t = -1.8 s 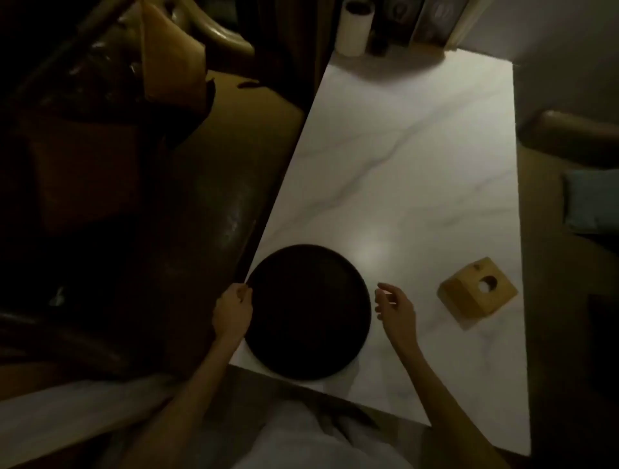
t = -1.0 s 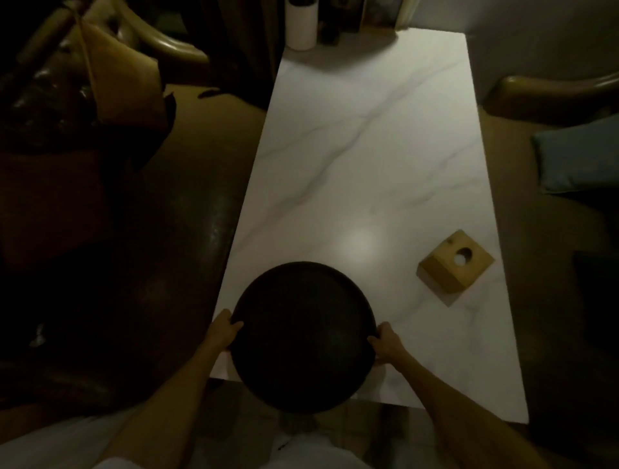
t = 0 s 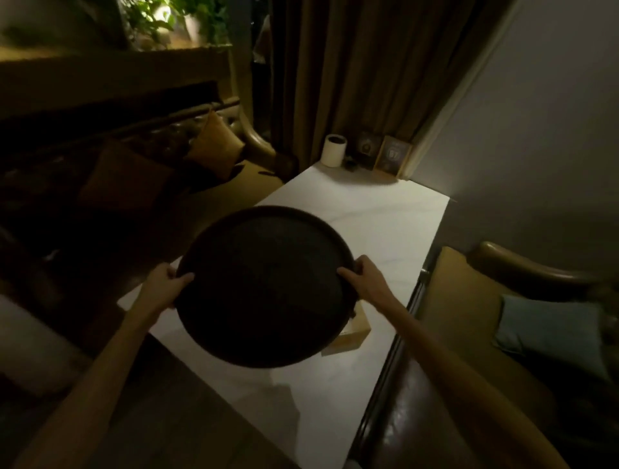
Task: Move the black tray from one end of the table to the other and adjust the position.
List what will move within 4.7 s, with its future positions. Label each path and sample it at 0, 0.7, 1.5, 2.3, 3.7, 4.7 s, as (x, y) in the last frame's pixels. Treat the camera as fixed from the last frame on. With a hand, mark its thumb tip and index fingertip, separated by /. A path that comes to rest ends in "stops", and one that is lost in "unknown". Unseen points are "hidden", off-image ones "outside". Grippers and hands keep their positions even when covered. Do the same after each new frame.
round black tray: (265, 286) (271, 241) (283, 205) (362, 183) (370, 206) (368, 203)
left hand: (192, 275)/(183, 278) (223, 238)/(206, 247) (249, 195)/(237, 203) (347, 165)/(339, 166) (368, 194)/(358, 189) (375, 188)/(361, 186)
right hand: (339, 267)/(350, 271) (322, 202)/(329, 206) (330, 167)/(334, 171) (395, 157)/(401, 161) (395, 193)/(397, 188) (392, 192)/(396, 185)

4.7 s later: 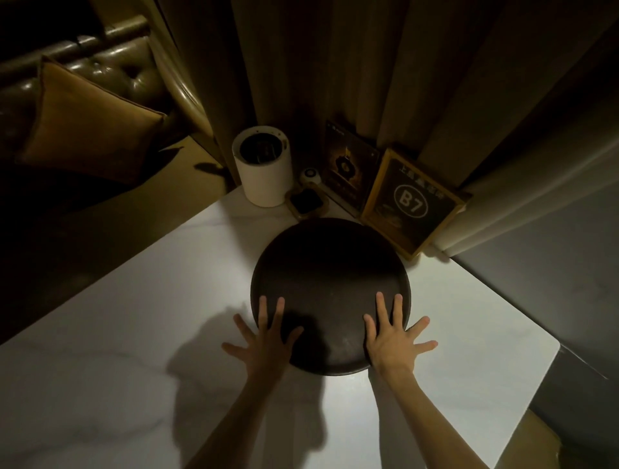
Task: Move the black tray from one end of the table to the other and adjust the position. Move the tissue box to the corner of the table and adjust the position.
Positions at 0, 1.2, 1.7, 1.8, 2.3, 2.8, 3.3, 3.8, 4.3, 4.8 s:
round black tray: (331, 296) (341, 309) (339, 308) (339, 305) (333, 297) (323, 295) stops
left hand: (303, 327)/(279, 298) (308, 331)/(284, 308) (313, 335)/(289, 312) (311, 337)/(285, 307) (313, 335)/(288, 306) (164, 426)/(159, 452) unknown
right hand: (369, 319)/(388, 294) (293, 213)/(323, 188) (343, 275)/(364, 247) (362, 326)/(377, 297) (375, 345)/(386, 318) (325, 363)/(331, 368) outside outside outside outside

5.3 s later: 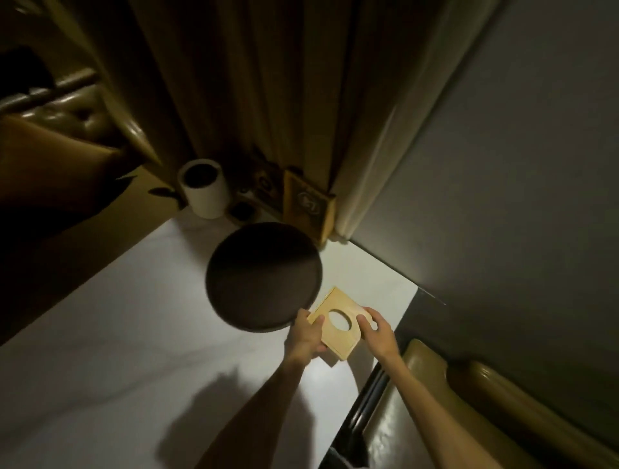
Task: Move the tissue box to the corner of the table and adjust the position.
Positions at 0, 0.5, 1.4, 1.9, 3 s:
wooden tissue box: (339, 322) (348, 335) (369, 278) (377, 262) (378, 260)
left hand: (321, 317)/(313, 317) (333, 327)/(323, 329) (362, 305)/(351, 295) (374, 287)/(363, 277) (370, 280)/(363, 259)
right hand: (358, 316)/(360, 312) (363, 336)/(371, 325) (365, 315)/(370, 291) (380, 298)/(381, 274) (377, 300)/(382, 271)

